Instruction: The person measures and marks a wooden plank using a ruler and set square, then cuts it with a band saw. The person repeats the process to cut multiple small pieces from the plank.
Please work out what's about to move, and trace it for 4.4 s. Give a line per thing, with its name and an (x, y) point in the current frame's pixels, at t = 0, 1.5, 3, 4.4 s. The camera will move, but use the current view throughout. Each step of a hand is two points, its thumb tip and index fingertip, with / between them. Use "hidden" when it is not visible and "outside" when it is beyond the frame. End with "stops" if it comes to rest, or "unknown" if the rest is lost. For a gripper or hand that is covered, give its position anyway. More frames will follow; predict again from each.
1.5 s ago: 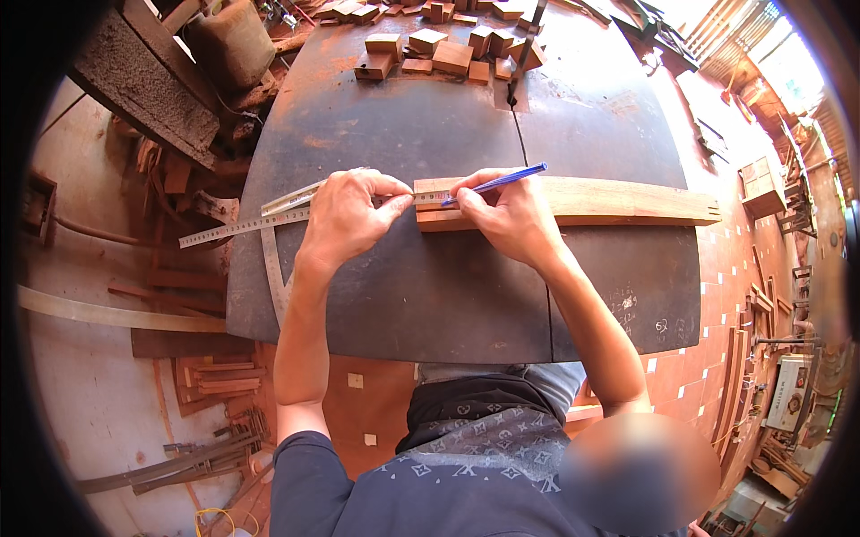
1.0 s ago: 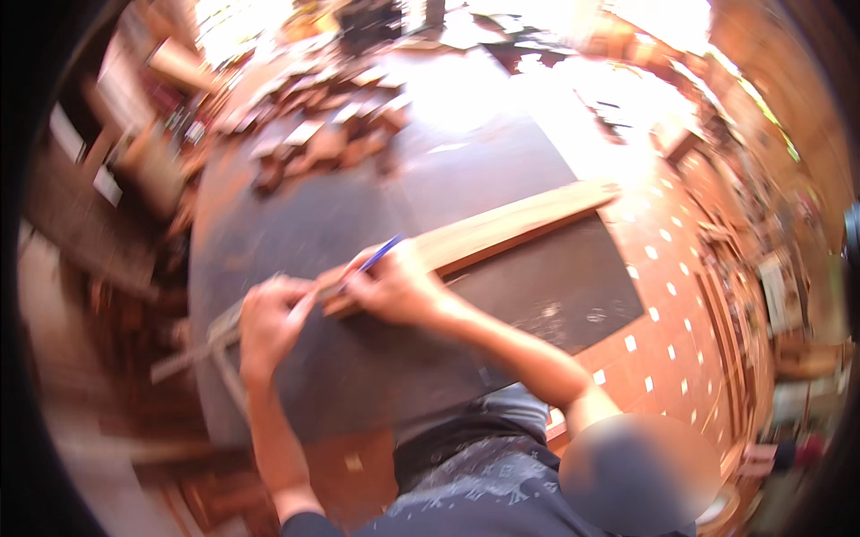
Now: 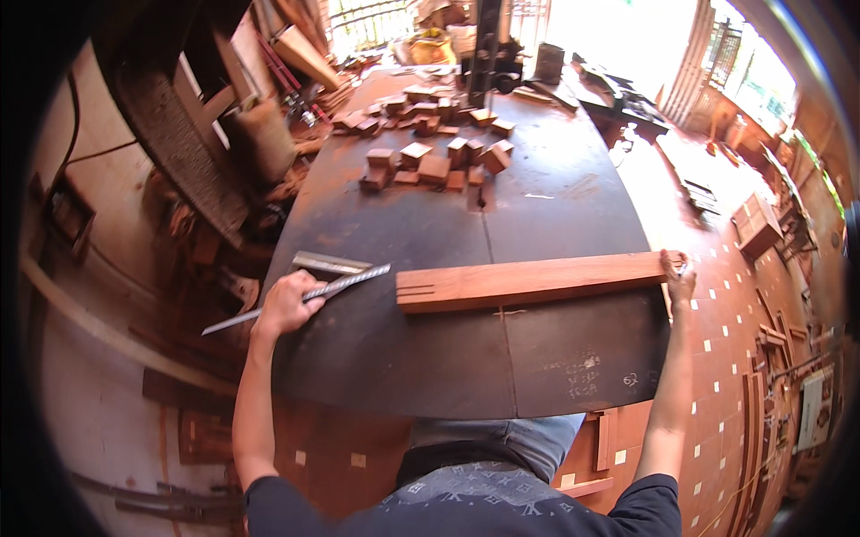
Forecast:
long wooden plank with slotted ends: (537, 282) (523, 325) stops
long steel ruler: (302, 297) (448, 318) (495, 315) (489, 317)
blue ballpoint pen: (668, 268) (669, 421) (625, 306) (619, 294)
left hand: (321, 302)/(324, 287) (476, 311)/(473, 311) (524, 308)/(521, 307) (526, 310)/(522, 310)
right hand: (661, 250)/(680, 253) (639, 413)/(626, 435) (604, 298)/(602, 291) (593, 302)/(588, 301)

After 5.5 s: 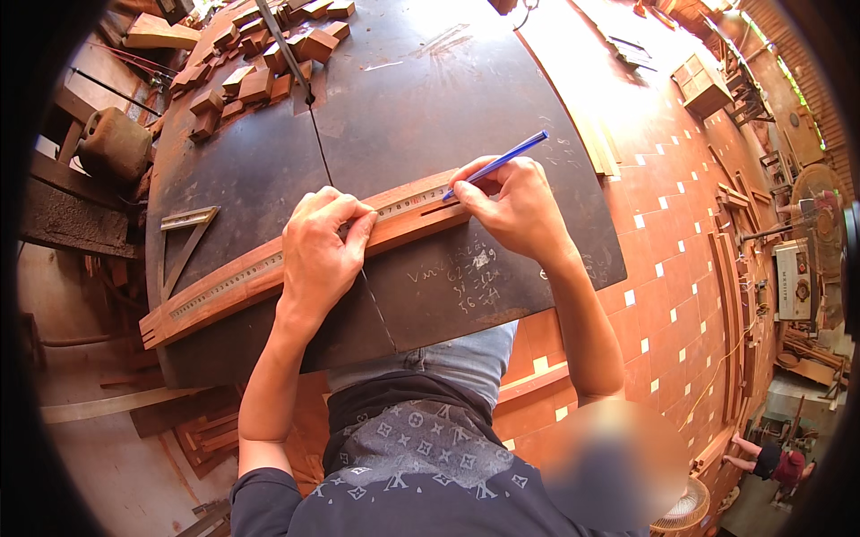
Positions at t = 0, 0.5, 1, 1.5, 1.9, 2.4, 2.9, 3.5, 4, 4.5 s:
long steel ruler: (322, 242) (317, 241) (283, 232) (289, 320) (294, 311) (272, 313) stops
metal triangular set square: (181, 242) (181, 242) (181, 242) (181, 242) (198, 233) (109, 251) (298, 280) (376, 231) (389, 233) (395, 231)
blue ballpoint pen: (497, 164) (504, 167) (464, 248) (421, 307) (412, 305) (407, 310) (429, 300) (448, 284) (462, 303) (469, 305)
left hand: (365, 214)/(362, 214) (368, 214)/(364, 216) (306, 241)/(298, 240) (221, 284)/(216, 280) (189, 223)/(197, 207) (113, 253)/(98, 239) (279, 285)/(233, 312) (306, 177)/(319, 157) (370, 199)/(370, 180) (374, 195)/(372, 177)
right hand: (459, 183)/(459, 185) (471, 172)/(464, 168) (424, 232)/(427, 228) (391, 296)/(392, 291) (392, 299)/(392, 286) (381, 299)/(358, 266) (383, 287)/(400, 252) (428, 248)/(431, 254) (436, 265)/(432, 254) (445, 266)/(439, 253)

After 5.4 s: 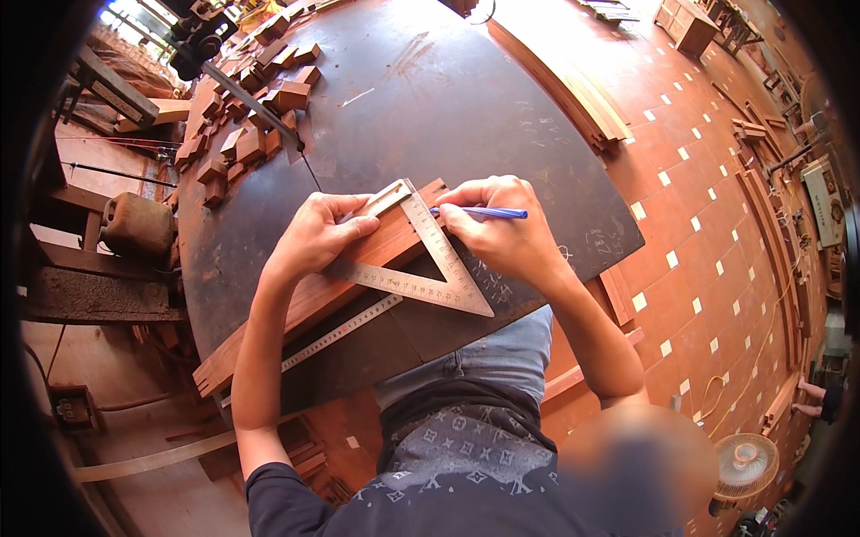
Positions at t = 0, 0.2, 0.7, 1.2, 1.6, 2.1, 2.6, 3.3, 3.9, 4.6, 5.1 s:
long wooden plank with slotted ends: (327, 291) (327, 291) (327, 291) (327, 291) (327, 291) (325, 283) (382, 235) stops
metal triangular set square: (410, 255) (408, 256) (409, 255) (358, 253) (324, 265) (317, 321) (273, 321) (270, 327) (269, 327) (270, 326) (267, 335)
blue ballpoint pen: (484, 212) (482, 222) (481, 215) (468, 251) (387, 277) (385, 250) (300, 241) (299, 240) (299, 238) (298, 235) (222, 273)
left hand: (376, 222)/(375, 204) (377, 222)/(375, 204) (376, 222)/(377, 202) (325, 223)/(336, 225) (317, 248)/(345, 230) (206, 371)/(207, 371) (244, 324)/(247, 315) (273, 322)/(291, 321) stops
right hand: (445, 209)/(447, 209) (446, 213)/(448, 211) (448, 215)/(449, 212) (425, 232)/(418, 218) (333, 278)/(335, 254) (343, 267)/(345, 239) (287, 265)/(282, 244) (287, 265)/(285, 248) (289, 266)/(285, 248) (291, 263)/(284, 244) (232, 312)/(245, 301)

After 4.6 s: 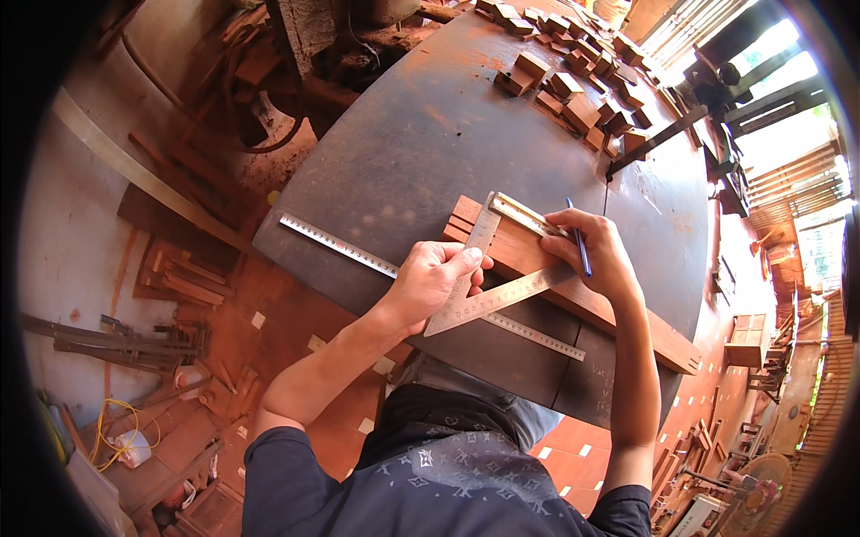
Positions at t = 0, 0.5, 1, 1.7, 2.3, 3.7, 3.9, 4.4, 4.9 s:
metal triangular set square: (494, 262) (494, 271) (495, 273) (496, 272) (490, 276) (358, 176) (363, 177) (348, 177) (349, 177)
blue ballpoint pen: (579, 239) (514, 168) (492, 166) (492, 162) (479, 165) (429, 124) (379, 156) (359, 170) (375, 157)
left hand: (478, 251)/(487, 267) (477, 251)/(484, 265) (477, 251)/(485, 267) (476, 252)/(484, 267) (470, 252)/(475, 265) (340, 186)/(340, 205) (346, 206)/(332, 208) (344, 218)/(305, 196) (341, 232)/(301, 201)
right hand: (546, 239)/(551, 218) (475, 200)/(484, 205) (465, 215)/(478, 212) (463, 210)/(478, 211) (458, 213)/(467, 208) (428, 182)/(437, 177) (408, 196)/(418, 196) (391, 177)/(394, 176) (403, 153)/(404, 155)

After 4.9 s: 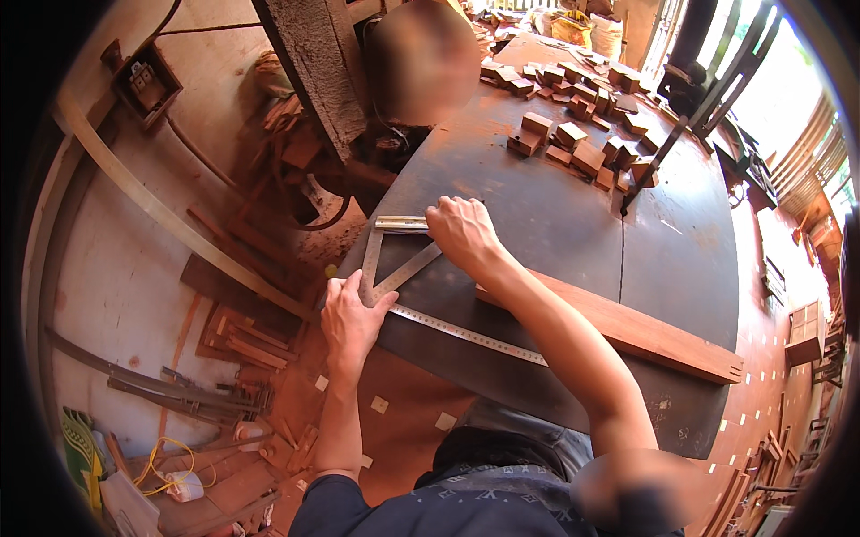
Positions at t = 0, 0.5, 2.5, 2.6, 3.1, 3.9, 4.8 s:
long wooden plank with slotted ends: (615, 326) (615, 326) (679, 254) (679, 253) (676, 248) stops
left hand: (393, 297)/(357, 273) (450, 312)/(444, 283) (588, 221)/(580, 223) stops
right hand: (437, 225)/(439, 226) (588, 280)/(595, 269) (674, 273)/(702, 254) stops

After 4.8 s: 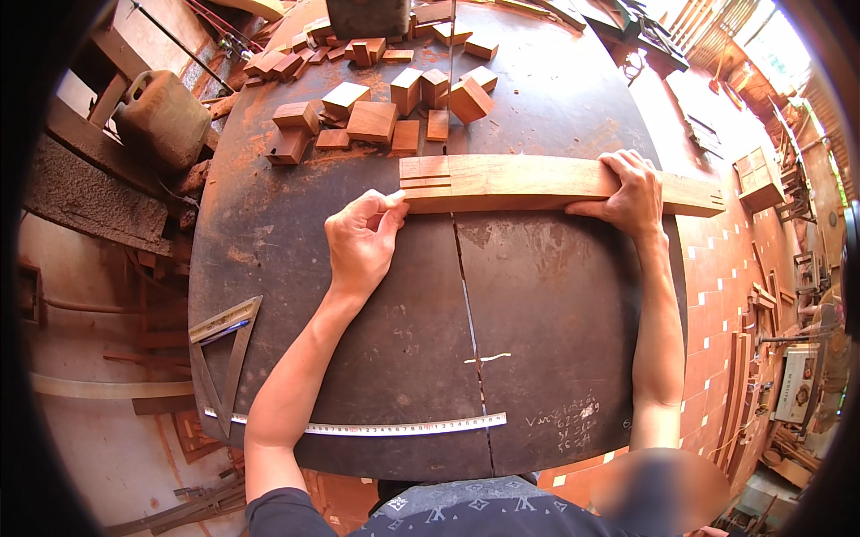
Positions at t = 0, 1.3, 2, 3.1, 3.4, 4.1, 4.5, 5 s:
right hand: (568, 206)/(603, 163) (569, 206)/(604, 163) (569, 207)/(604, 163) (567, 208)/(604, 166) (568, 208)/(604, 166) (571, 205)/(605, 162) (564, 203)/(601, 158) (543, 205)/(586, 162)

